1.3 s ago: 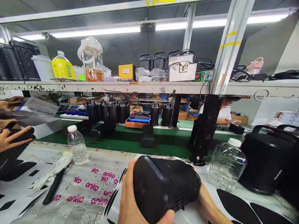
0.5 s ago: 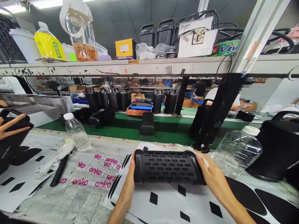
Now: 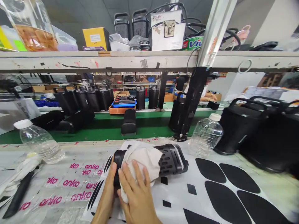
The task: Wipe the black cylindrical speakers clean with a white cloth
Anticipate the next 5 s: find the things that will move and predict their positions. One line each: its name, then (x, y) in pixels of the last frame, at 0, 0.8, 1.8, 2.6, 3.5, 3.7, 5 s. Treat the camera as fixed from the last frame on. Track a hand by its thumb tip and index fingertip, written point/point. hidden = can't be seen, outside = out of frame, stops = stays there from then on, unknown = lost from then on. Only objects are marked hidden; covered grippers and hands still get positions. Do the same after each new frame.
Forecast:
black cylindrical speaker with handle: (151, 166) (152, 172) (155, 182) (150, 179) (153, 195) (150, 198) (150, 197)
white cloth: (143, 162) (203, 156) (200, 168) (189, 161) (201, 188) (181, 184) hidden
right hand: (129, 188)/(122, 168) (188, 166)/(186, 154) (192, 164)/(184, 159) (188, 159)/(183, 153) (205, 194)/(191, 174) (154, 197)/(147, 179) unknown

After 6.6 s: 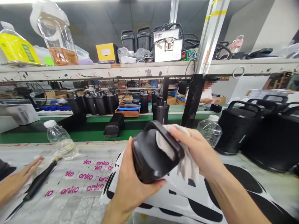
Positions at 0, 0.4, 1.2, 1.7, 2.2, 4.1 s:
black cylindrical speaker with handle: (154, 154) (128, 161) (149, 156) (155, 174) (156, 155) (162, 153)
white cloth: (183, 152) (179, 142) (168, 133) (182, 139) (184, 162) (265, 118)
left hand: (157, 178)/(129, 140) (134, 154)/(114, 134) (152, 163)/(125, 143) (161, 179)/(138, 143) (162, 167)/(133, 145) (163, 169)/(140, 146)
right hand: (170, 125)/(167, 139) (171, 124)/(180, 140) (168, 119)/(161, 128) (176, 129)/(166, 132) (190, 166)/(180, 149) (257, 119)/(250, 113)

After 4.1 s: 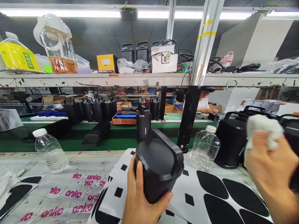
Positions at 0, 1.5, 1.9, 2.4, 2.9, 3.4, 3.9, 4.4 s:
black cylindrical speaker with handle: (158, 168) (137, 174) (136, 174) (129, 170) (137, 171) (137, 171) (139, 171) (150, 163)
white cloth: (263, 132) hidden (220, 132) (151, 164) (160, 165) (160, 169) (163, 168) (184, 161)
left hand: (159, 186)/(135, 160) (131, 173)/(127, 143) (123, 170)/(126, 142) (126, 165)/(125, 140) (131, 168)/(128, 142) (132, 171)/(129, 144) (130, 170)/(128, 143) (160, 168)/(133, 139)

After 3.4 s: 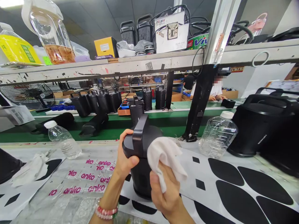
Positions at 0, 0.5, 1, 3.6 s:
black cylindrical speaker with handle: (144, 159) (145, 159) (155, 152) (150, 120)
white cloth: (166, 159) (170, 157) (193, 151) (205, 143)
left hand: (136, 160)/(133, 133) (135, 159)/(132, 133) (167, 157)/(137, 128) unknown
right hand: (155, 169)/(153, 151) (167, 160)/(164, 142) (197, 124)/(177, 130) (207, 111)/(206, 119)

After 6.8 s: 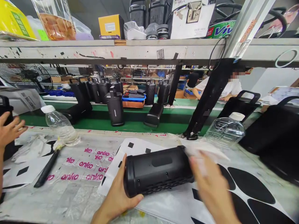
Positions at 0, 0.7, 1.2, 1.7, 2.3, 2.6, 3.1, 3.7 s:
white cloth: (206, 154) (214, 171) (214, 164) (190, 163) (182, 161) (187, 165) (158, 178) (167, 172)
black cylindrical speaker with handle: (159, 170) (159, 174) (154, 176) (149, 179) (152, 183) (156, 186) (162, 187) (154, 180)
left hand: (139, 192)/(123, 156) (133, 191)/(122, 157) unknown
right hand: (191, 163)/(192, 157) (216, 167)/(208, 165) (212, 173)/(205, 166) (178, 174)/(181, 157) (177, 166)/(177, 149) (184, 176)/(186, 156) (140, 189)/(139, 173) (148, 196)/(148, 173)

